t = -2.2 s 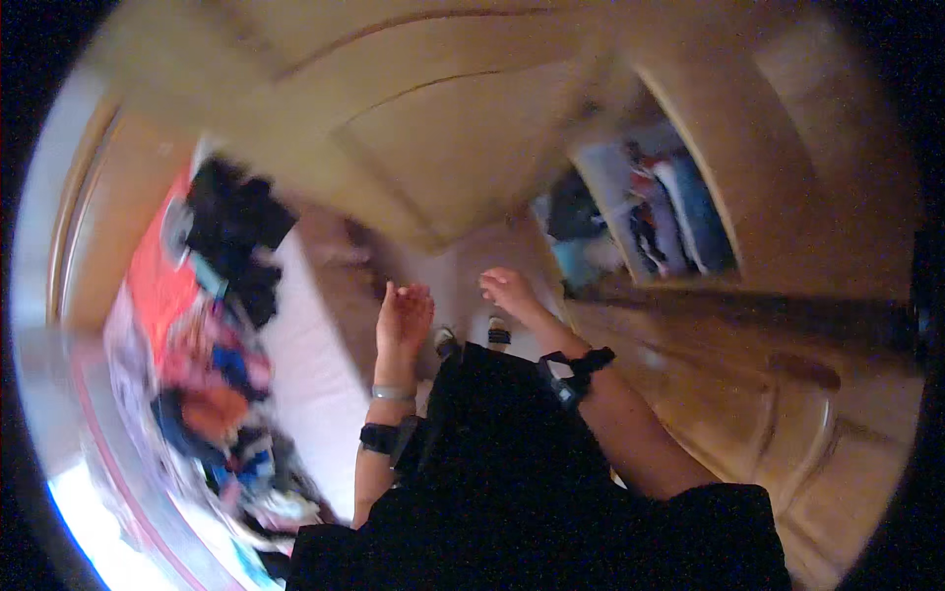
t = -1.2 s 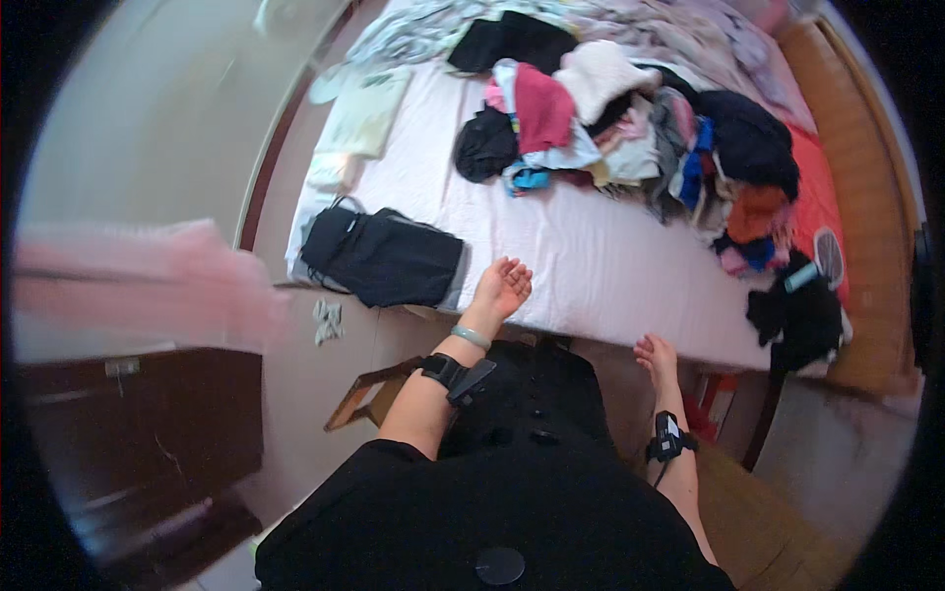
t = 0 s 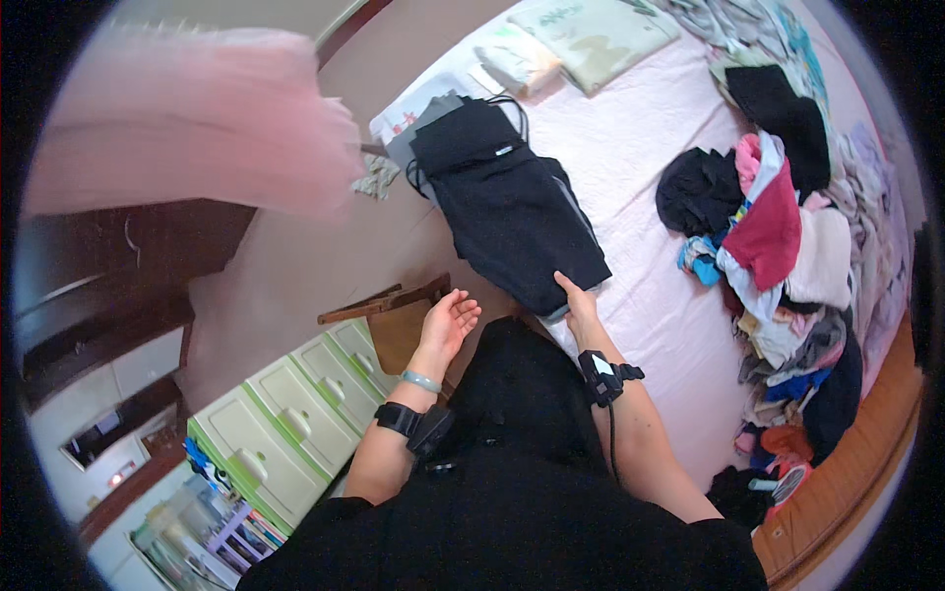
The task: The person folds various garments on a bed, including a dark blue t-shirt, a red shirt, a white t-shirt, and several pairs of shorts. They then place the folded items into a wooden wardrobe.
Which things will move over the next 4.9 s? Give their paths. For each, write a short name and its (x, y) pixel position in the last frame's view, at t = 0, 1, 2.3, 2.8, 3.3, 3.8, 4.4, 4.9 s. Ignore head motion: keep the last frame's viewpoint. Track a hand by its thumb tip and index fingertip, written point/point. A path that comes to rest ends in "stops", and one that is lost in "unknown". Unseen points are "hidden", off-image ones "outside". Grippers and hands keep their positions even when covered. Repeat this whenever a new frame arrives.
stack of folded black and grey shorts: (509, 207) (511, 175) outside outside outside (449, 561) (454, 551) (457, 543)
left hand: (454, 290)/(465, 295) (480, 459)/(489, 453) outside outside outside outside (445, 556)/(440, 551) (459, 565)/(452, 560)
right hand: (558, 274)/(571, 270) (552, 241)/(561, 220) outside outside outside/(473, 584) (445, 583)/(439, 573) (502, 507)/(489, 499) (532, 551)/(535, 543)

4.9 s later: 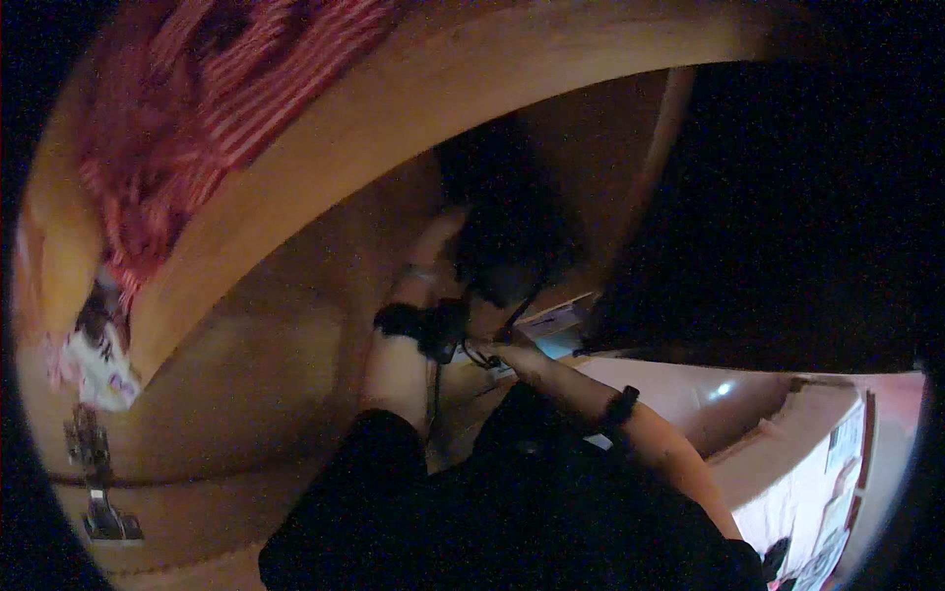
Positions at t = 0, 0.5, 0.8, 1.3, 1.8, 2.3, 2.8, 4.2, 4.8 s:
stack of folded black and grey shorts: (509, 214) (486, 210) (475, 229) (489, 246) (500, 237) (461, 250) (423, 236) hidden hidden
left hand: (471, 200)/(468, 184) (453, 200)/(444, 190) (468, 205)/(457, 191) (456, 203)/(464, 187) (436, 197)/(442, 185) (408, 182)/(411, 171) (391, 174)/(390, 164) (833, 502)/(825, 508) (816, 553)/(812, 555)
right hand: (475, 347)/(476, 348) (488, 316)/(487, 306) (469, 202)/(475, 173) (444, 296)/(443, 285) (452, 212)/(469, 197) (442, 285)/(451, 220) (418, 274)/(425, 210) (713, 581)/(707, 575) outside

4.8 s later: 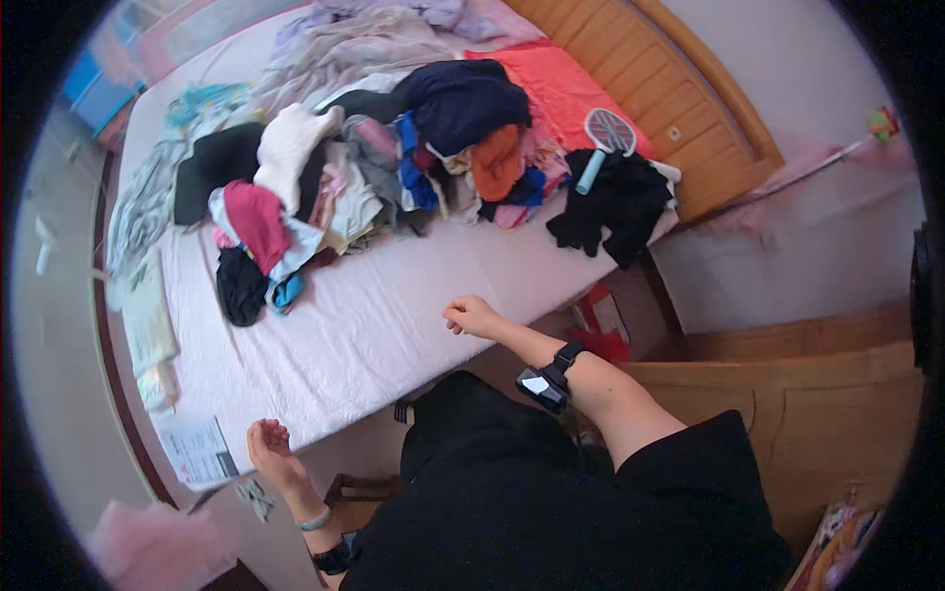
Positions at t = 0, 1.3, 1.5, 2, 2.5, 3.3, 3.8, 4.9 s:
navy t-shirt with white logo: (461, 102) (450, 86) (394, 127) (397, 171) (331, 240) (226, 384) (121, 291) (77, 374)
left hand: (254, 425)/(262, 423) (266, 303)/(281, 299) (292, 228)/(328, 222) (329, 276)/(333, 249) (259, 324)/(271, 311) (136, 375)/(152, 343) unknown
right hand: (444, 312)/(446, 320) (463, 73)/(465, 69) (358, 213)/(351, 205) (458, 150)/(456, 161) (329, 249)/(314, 235) (215, 307)/(190, 310) (131, 145)/(136, 140) unknown

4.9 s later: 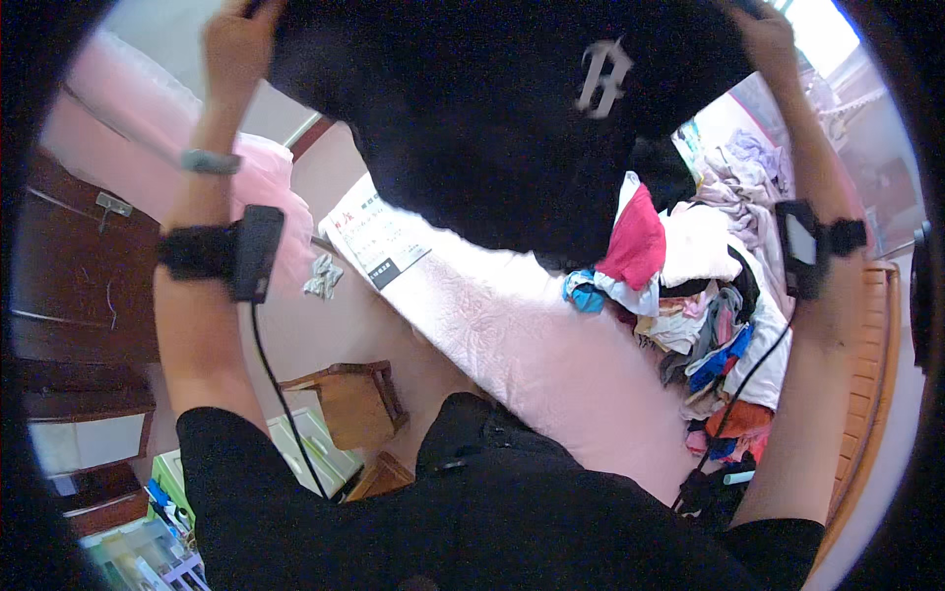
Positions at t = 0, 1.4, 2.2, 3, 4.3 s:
navy t-shirt with white logo: (502, 118) (508, 297) (515, 297) stops
left hand: (275, 8)/(274, 1) (386, 335)/(385, 332) (439, 376)/(441, 372) (429, 383)/(430, 365) (444, 390)/(446, 384)
right hand: (719, 4)/(724, 3) (647, 324)/(646, 324) (603, 351)/(606, 350) (530, 429)/(511, 416) (611, 376)/(616, 376)

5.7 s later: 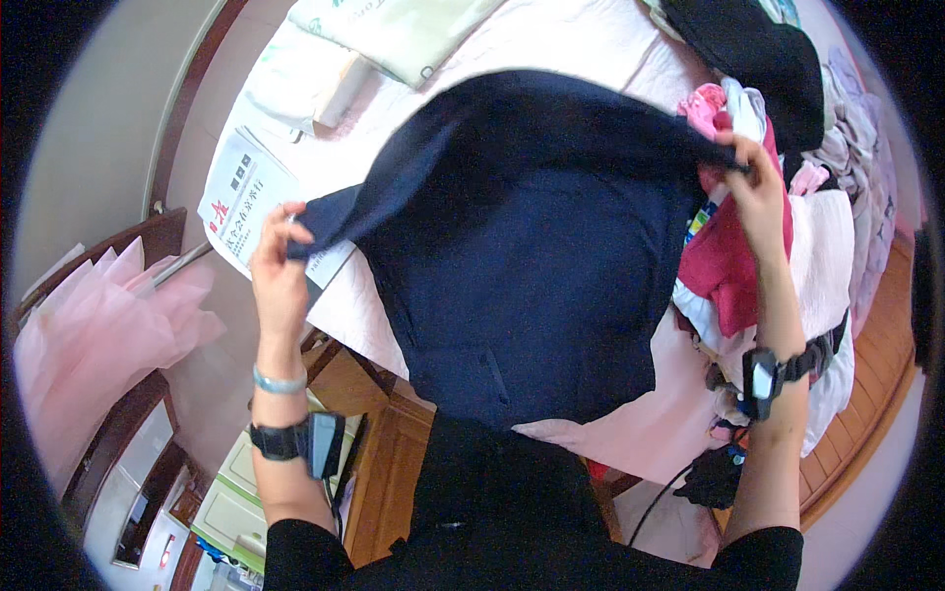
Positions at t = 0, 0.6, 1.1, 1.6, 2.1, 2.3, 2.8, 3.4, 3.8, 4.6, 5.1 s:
navy t-shirt with white logo: (524, 251) (522, 293) (523, 276) (520, 291) (521, 288) (526, 278) (527, 309) (517, 249) (516, 245) (393, 206) (393, 206)
left hand: (308, 240)/(306, 241) (353, 306)/(364, 285) (449, 396)/(441, 380) (443, 402)/(439, 395) (445, 406)/(440, 396) (439, 408)/(439, 398) (421, 425)/(404, 392) (387, 275)/(359, 270) (395, 268)/(404, 257) (294, 304)/(246, 287) (363, 307)/(334, 273)
right hand: (730, 167)/(735, 157) (696, 269)/(695, 257) (634, 376)/(644, 368) (612, 250)/(607, 231) (520, 309)/(509, 274) (568, 368)/(566, 351) (667, 373)/(675, 357) (662, 224)/(697, 212) (641, 229)/(658, 215) (531, 147)/(582, 88) (616, 239)/(650, 210)

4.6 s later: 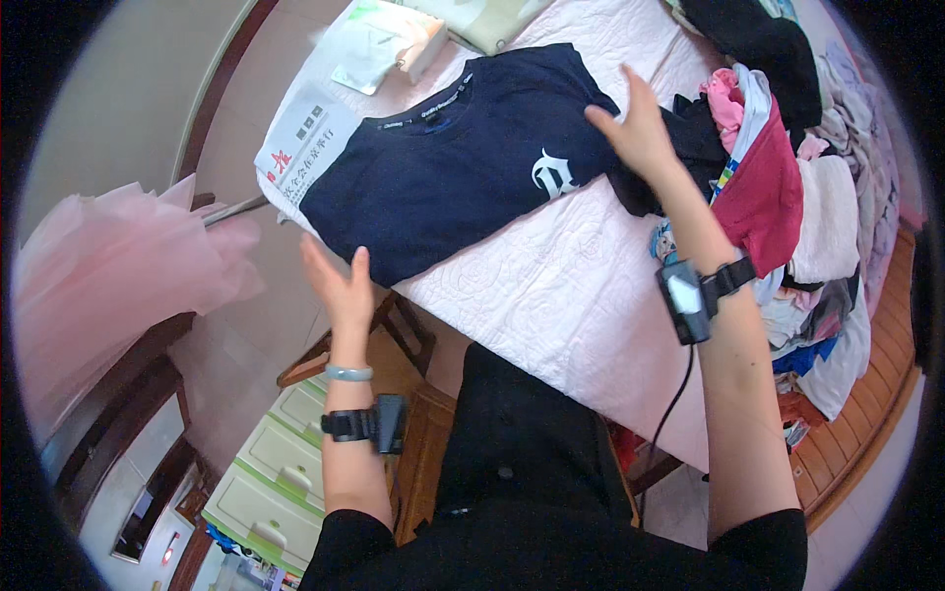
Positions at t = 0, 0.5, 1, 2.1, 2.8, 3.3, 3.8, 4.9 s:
red shirt: (762, 195) (762, 195) (759, 181) (914, 310) (877, 484) (828, 446) (633, 367) (607, 322)
white t-shirt with yellow print: (753, 111) (753, 111) (753, 111) (857, 300) (719, 325) stops
left hand: (359, 246)/(307, 229) (426, 256)/(400, 220) (548, 297)/(541, 264) (741, 316)/(735, 286) (857, 477)/(860, 454) (827, 477)/(842, 441) (568, 407)/(572, 376) (528, 319)/(535, 302)
right hand: (589, 108)/(627, 64) (661, 186)/(686, 162) (757, 241)/(768, 228) unknown

